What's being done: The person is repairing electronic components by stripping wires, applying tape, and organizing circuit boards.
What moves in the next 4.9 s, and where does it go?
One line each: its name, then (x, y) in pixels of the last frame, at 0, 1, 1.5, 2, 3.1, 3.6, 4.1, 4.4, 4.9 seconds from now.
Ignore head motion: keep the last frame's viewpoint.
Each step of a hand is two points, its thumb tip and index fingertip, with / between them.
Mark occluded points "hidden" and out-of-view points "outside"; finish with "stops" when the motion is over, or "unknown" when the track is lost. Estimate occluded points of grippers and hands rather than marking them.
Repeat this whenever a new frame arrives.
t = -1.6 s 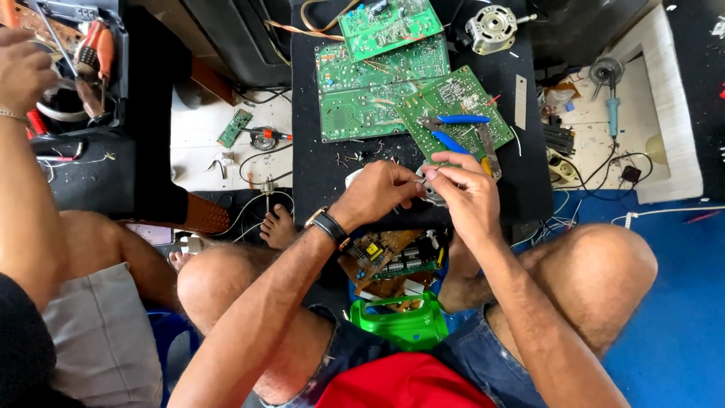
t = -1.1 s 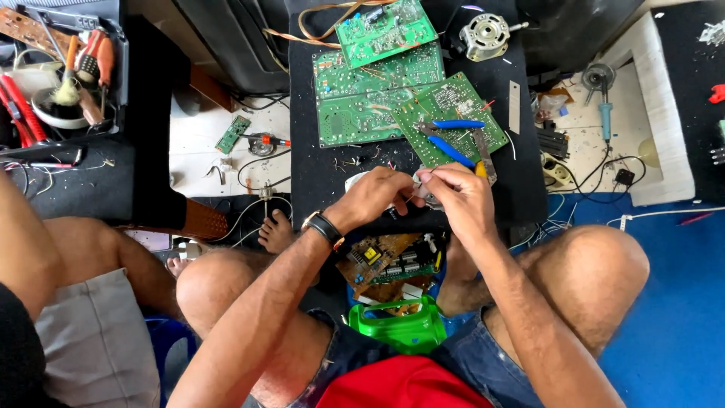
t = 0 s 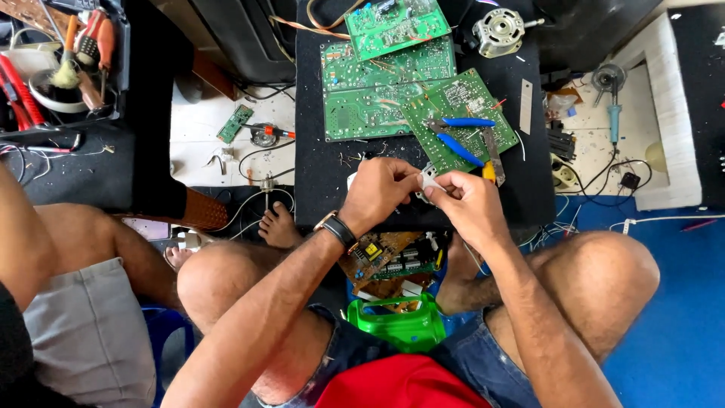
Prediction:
left hand: (422, 180)/(426, 183) (404, 191)/(398, 204) (419, 185)/(418, 176) (409, 183)/(402, 178) (410, 175)/(408, 195) (410, 180)/(410, 187) (411, 182)/(406, 171) (414, 180)/(418, 172) (413, 185)/(418, 182)

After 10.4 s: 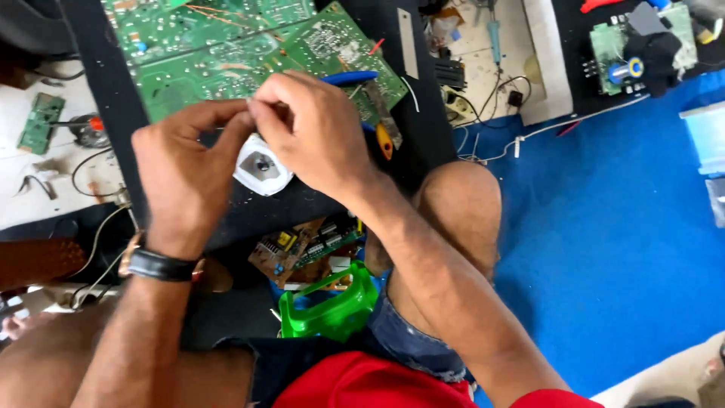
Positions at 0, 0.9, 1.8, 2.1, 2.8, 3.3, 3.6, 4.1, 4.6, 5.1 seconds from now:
left hand: (251, 109)/(252, 101) (239, 118)/(233, 122) (263, 110)/(256, 108) (253, 104)/(246, 102) (248, 104)/(236, 92) (233, 111)/(225, 110) (253, 116)/(249, 108) (251, 106)/(250, 106) (249, 107)/(253, 107) (252, 126)/(259, 122)
right hand: (256, 100)/(264, 116) (254, 108)/(271, 119) (262, 96)/(279, 110) (255, 87)/(268, 103) (267, 90)/(261, 107) (244, 101)/(248, 111) (264, 89)/(270, 115) (250, 96)/(267, 106) (243, 99)/(245, 97) (249, 114)/(253, 107)

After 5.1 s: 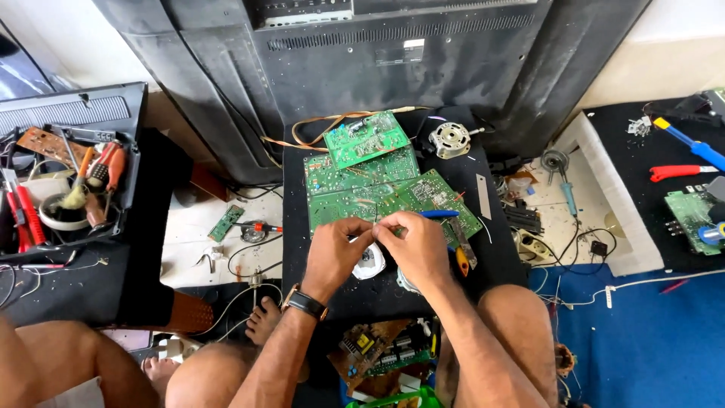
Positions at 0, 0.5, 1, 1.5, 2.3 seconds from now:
right hand: (375, 229)/(377, 225) (377, 226)/(381, 228) (381, 226)/(374, 227) (373, 230)/(376, 225) (392, 230)/(386, 237)

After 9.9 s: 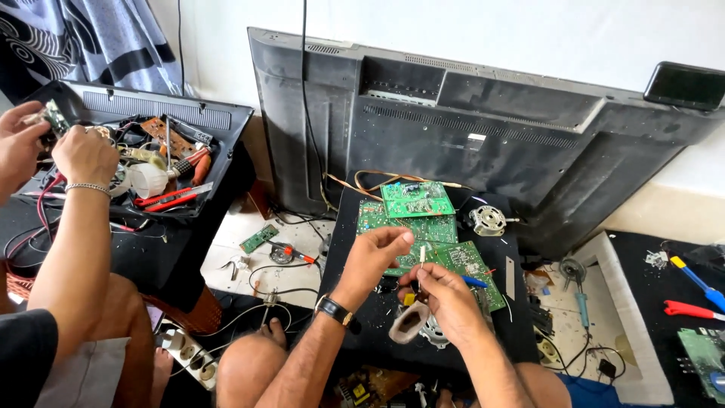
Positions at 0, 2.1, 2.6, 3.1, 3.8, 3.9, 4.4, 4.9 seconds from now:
white square plastic component with wire leads: (409, 322) hidden hidden hidden (420, 330) (421, 330) (412, 314) (418, 307)
left hand: (411, 238)/(413, 237) (425, 260)/(425, 260) (416, 263)/(406, 276) (418, 267)/(406, 274) (410, 259)/(399, 272) (410, 258)/(399, 271) (406, 248)/(397, 264) (388, 229)/(396, 242)

